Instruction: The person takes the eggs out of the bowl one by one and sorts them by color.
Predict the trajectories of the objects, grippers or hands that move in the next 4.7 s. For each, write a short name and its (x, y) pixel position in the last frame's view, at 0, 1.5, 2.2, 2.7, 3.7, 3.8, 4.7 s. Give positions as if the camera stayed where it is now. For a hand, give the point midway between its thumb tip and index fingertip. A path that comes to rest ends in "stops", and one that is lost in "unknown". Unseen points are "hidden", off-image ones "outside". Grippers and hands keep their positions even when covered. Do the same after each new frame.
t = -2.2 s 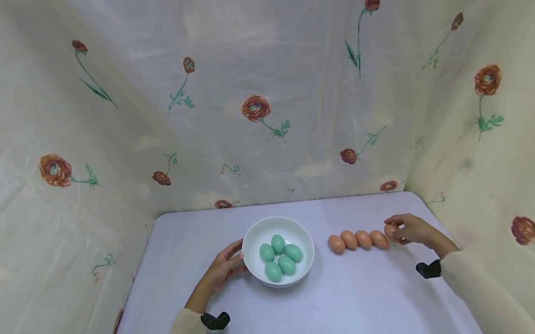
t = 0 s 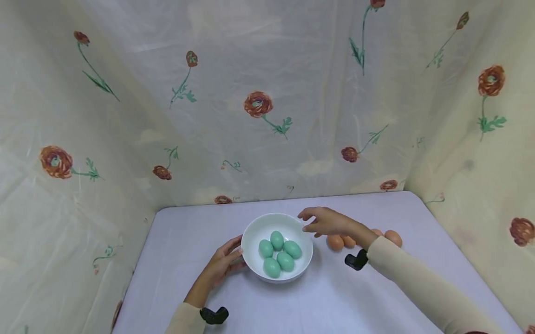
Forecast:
mint green egg: (266, 248) (266, 248) (259, 249) (267, 239) (331, 239) (335, 245) (347, 265)
right hand: (308, 221) (268, 245) (267, 244) (274, 234) (332, 233) (336, 238) (345, 256)

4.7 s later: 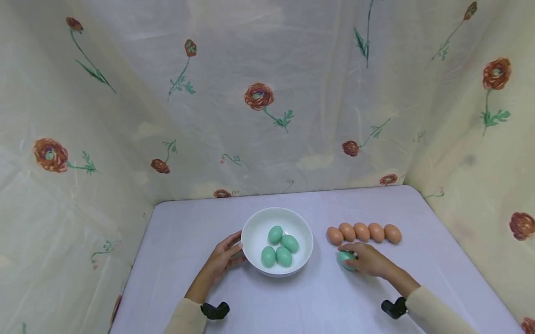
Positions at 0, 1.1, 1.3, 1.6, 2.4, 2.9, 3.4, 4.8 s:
mint green egg: (275, 235) (275, 235) (275, 235) (275, 235) (275, 235) (266, 239) (267, 239) (352, 238)
right hand: (345, 250) (342, 233) (326, 226) (305, 223) (277, 229) (273, 235) (274, 235) (353, 232)

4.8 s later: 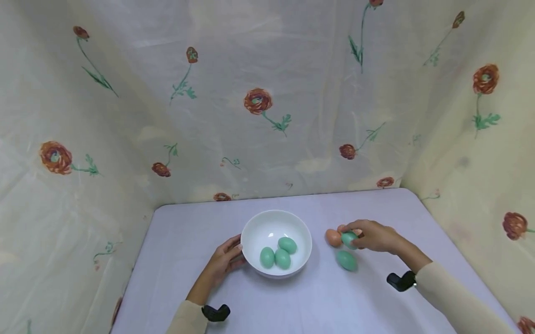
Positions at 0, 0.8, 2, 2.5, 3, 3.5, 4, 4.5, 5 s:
mint green egg: (349, 238) (362, 257) stops
right hand: (351, 233) (358, 248) (315, 222) (279, 237) (273, 247) (271, 250) (269, 248) (268, 252) (273, 242)

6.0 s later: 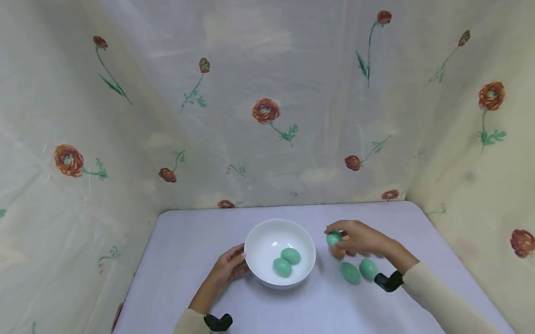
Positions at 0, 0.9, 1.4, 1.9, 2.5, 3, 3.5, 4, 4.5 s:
mint green egg: (334, 239) (382, 263) (379, 268) stops
right hand: (334, 235) (378, 255) (375, 261) (376, 261) (370, 247) (325, 234) (300, 245) (295, 251) (294, 255)

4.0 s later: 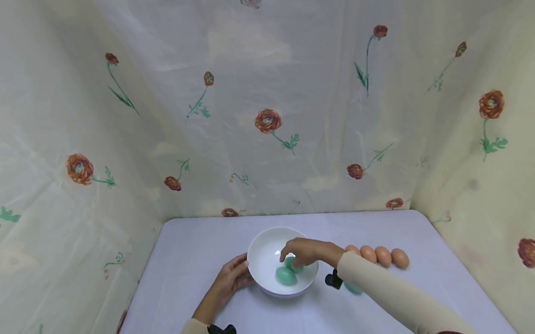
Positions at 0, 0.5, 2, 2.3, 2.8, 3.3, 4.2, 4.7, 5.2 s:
mint green egg: (293, 264) (290, 266) (333, 250) (359, 256) (398, 269) (402, 278) stops
right hand: (297, 259) (297, 263) (332, 246) (357, 252) (394, 260) (396, 267) (394, 270) (395, 269) (371, 252)

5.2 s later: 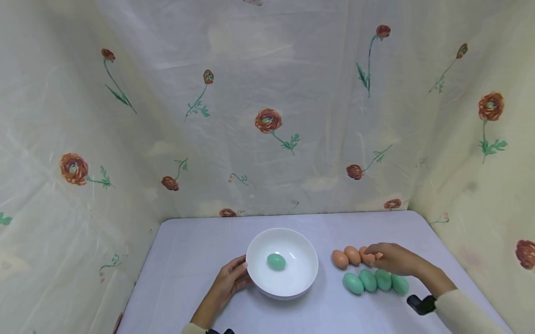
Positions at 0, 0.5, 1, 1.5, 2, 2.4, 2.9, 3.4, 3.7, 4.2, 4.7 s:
mint green egg: (277, 262) (277, 262) (277, 262) (277, 262) (271, 267) (268, 269) (272, 271) (281, 266) (293, 264) (329, 259) (374, 265)
right hand: (370, 253) (325, 240) (299, 248) (283, 256) (282, 262) (279, 264) (280, 263) (286, 257) (295, 253) (327, 250) (370, 254)

